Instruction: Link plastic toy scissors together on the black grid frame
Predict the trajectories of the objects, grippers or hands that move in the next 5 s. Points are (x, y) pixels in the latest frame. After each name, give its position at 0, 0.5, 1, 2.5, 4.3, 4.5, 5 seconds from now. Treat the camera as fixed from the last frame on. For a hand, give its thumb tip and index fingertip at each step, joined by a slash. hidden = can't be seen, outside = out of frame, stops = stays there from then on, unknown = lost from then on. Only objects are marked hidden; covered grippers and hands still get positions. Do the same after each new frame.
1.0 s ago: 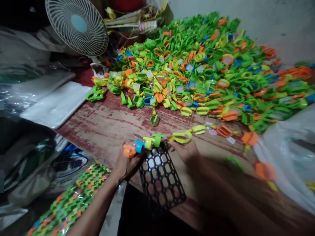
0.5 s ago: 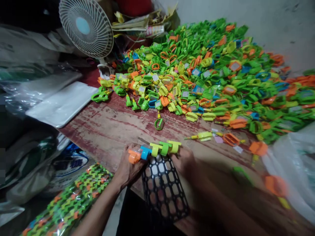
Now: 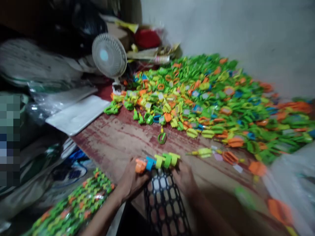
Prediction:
black plastic grid frame: (166, 202) (173, 192) (173, 204) (169, 202) (176, 198) (176, 198) (172, 206)
green plastic toy: (162, 138) (162, 138) (184, 131) (161, 176) (160, 170) stops
green plastic toy: hidden hidden hidden hidden (204, 116) (203, 173) (172, 173)
left hand: (150, 168)/(148, 170) (153, 171)/(154, 174) (153, 170)/(153, 174) (149, 177)/(152, 161) unknown
right hand: (171, 164)/(166, 161) (176, 133)/(170, 133) (184, 136)/(184, 136) (161, 180)/(154, 177) (199, 126)/(198, 127) (191, 174)/(189, 175) (168, 174)/(165, 177)

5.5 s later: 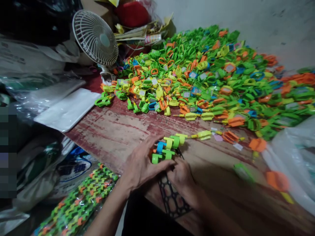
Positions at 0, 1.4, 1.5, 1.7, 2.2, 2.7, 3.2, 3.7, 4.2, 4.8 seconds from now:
black plastic grid frame: (174, 190) (175, 182) stops
yellow plastic toy: (167, 111) (167, 111) (167, 111) (167, 111) (167, 111) (167, 111) (210, 123) (182, 156) (178, 157) hidden
orange plastic toy: hidden hidden hidden hidden hidden hidden (131, 109) (155, 140) (156, 138) (235, 136)
right hand: (168, 162)/(162, 161) (173, 105)/(167, 105) (175, 107)/(169, 106) (181, 106)/(177, 107) (169, 117)/(167, 116) (174, 115)/(167, 115) (194, 131)/(193, 130) (175, 158)/(173, 162) (176, 160)/(172, 164) (211, 157)/(201, 152)

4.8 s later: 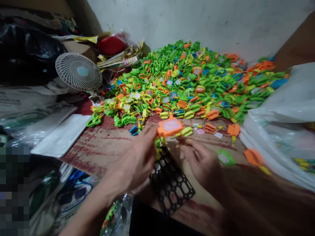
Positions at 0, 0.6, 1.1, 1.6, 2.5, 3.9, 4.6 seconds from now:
black plastic grid frame: (170, 181) (170, 181) (172, 186) (173, 186) (170, 192) (170, 186) (170, 188)
orange plastic toy: (170, 127) (181, 144) (178, 146) (176, 148) (165, 148) stops
yellow plastic toy: (187, 132) (187, 132) (187, 132) (187, 132) (187, 132) (183, 145) (173, 148)
left hand: (154, 150)/(169, 130) (161, 145)/(160, 128) (160, 150)/(159, 136) (161, 152)/(159, 137) (169, 152)/(162, 137) (168, 149)/(164, 135) (168, 152)/(165, 137)
right hand: (180, 149)/(175, 147) (177, 153)/(177, 157) unknown

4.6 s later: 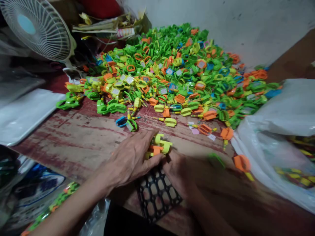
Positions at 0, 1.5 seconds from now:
black plastic grid frame: (157, 190) (153, 173)
left hand: (161, 154)/(159, 134) (119, 122)/(123, 119)
right hand: (166, 155)/(162, 157) (139, 111)/(132, 111)

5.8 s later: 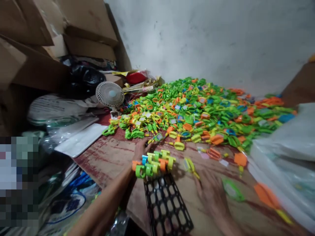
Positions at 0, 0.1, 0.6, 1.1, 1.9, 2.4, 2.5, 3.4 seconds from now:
black plastic grid frame: (166, 205) (166, 205) (166, 205) (166, 205) (159, 212) (157, 211) (156, 207) (161, 208)
blue plastic toy: hidden hidden (118, 153) outside (127, 180) (131, 177) (132, 174) (136, 168)
green plastic toy: (158, 138) (158, 137) (134, 127) (152, 221) (164, 203) (149, 205) (148, 212) (152, 190)
left hand: (150, 143)/(148, 141) (149, 138)/(149, 138) (127, 144)/(126, 146) outside (142, 177)/(133, 157) (144, 176)/(143, 158) (144, 175)/(144, 155) (146, 172)/(150, 152)
right hand: (197, 175)/(195, 174) (195, 175)/(195, 172) (187, 188)/(179, 170) (137, 235)/(136, 233) (163, 192)/(158, 186) (149, 180)/(153, 188) (149, 181)/(155, 175) (155, 166)/(157, 158)

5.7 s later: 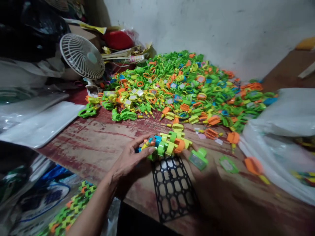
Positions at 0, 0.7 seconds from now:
green plastic toy: (198, 159) (167, 172)
right hand: (184, 152)/(184, 140) (174, 158)/(170, 162)

